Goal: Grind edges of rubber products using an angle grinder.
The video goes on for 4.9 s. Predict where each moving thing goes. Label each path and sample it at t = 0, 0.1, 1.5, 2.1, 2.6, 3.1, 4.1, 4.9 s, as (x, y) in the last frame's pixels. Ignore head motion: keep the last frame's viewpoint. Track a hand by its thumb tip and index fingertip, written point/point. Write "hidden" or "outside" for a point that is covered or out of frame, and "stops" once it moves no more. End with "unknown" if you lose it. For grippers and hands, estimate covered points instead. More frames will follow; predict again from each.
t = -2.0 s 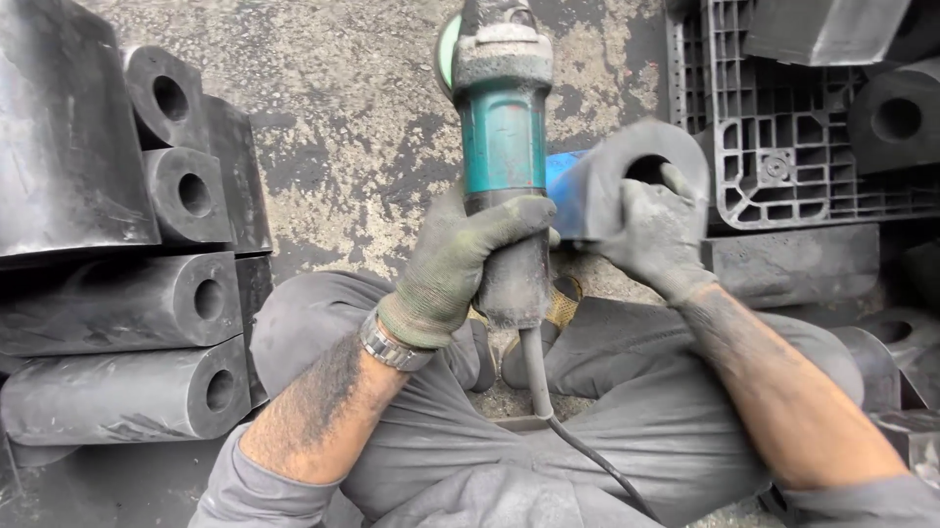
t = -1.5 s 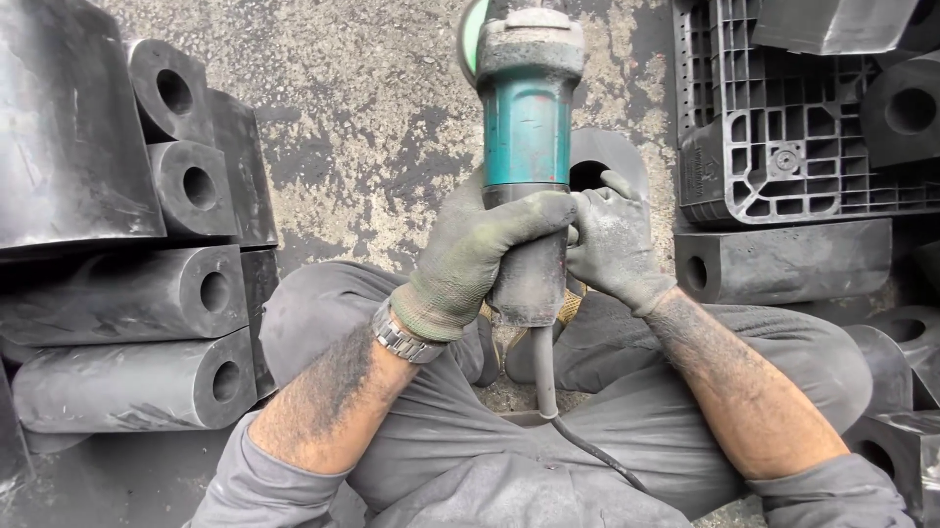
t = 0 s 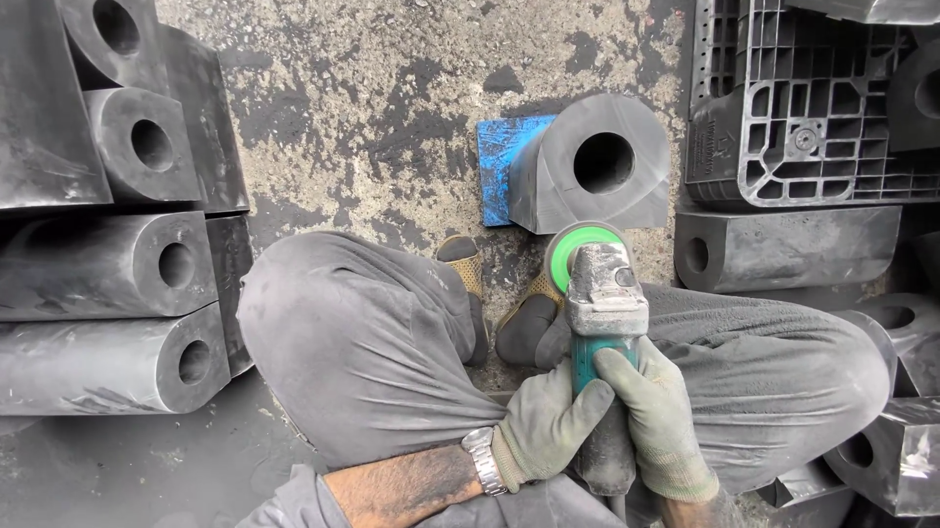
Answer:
teal angle grinder with green disc: (605, 359) (606, 357) (618, 349) (660, 339) (703, 355) (710, 355) (632, 370) (616, 336)
left hand: (606, 391)/(592, 377) (607, 389)/(590, 379) (620, 384)/(599, 383) (672, 396)/(636, 368) (573, 195)/(535, 151) (558, 234)/(521, 154) (591, 135)/(609, 75) (594, 138)/(605, 82)
right hand: (605, 351)/(590, 333) (608, 350)/(593, 332) (626, 346)/(610, 330) (676, 337)/(643, 319) (742, 342)/(692, 314) (737, 343)/(687, 322) (622, 358)/(604, 354) (610, 315)/(597, 318)

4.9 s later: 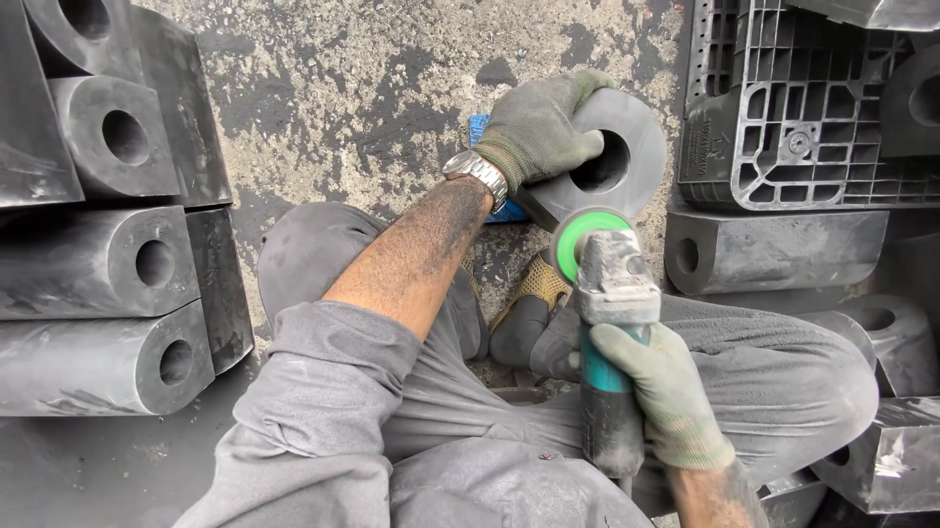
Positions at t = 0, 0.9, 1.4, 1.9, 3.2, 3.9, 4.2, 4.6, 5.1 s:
teal angle grinder with green disc: (611, 349) (630, 343) (637, 336) (645, 336) (629, 311) (652, 347) (635, 330) (674, 322) (669, 310)
left hand: (592, 140)/(604, 80) (604, 132)/(604, 83) (595, 90)/(596, 87) (593, 89)/(598, 82) (579, 75)/(575, 96) (566, 60)/(591, 95) stops
right hand: (605, 328)/(591, 329) (622, 324)/(607, 323) (635, 320)/(619, 317) (635, 316)/(621, 312) (622, 288)/(609, 290) (647, 325)/(629, 319) (630, 307)/(616, 306) (675, 291)/(650, 287) (668, 282)/(643, 282)

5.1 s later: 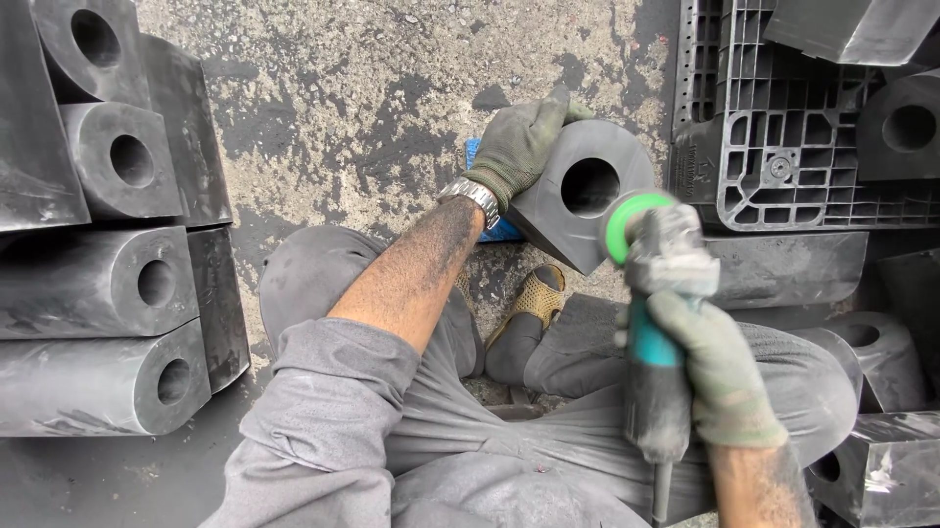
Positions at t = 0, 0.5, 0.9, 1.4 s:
teal angle grinder with green disc: (660, 324) (662, 328) (677, 306) (674, 299)
right hand: (658, 297)/(635, 297) (659, 302)/(635, 303) (672, 282)/(645, 283) (673, 275)/(646, 274)

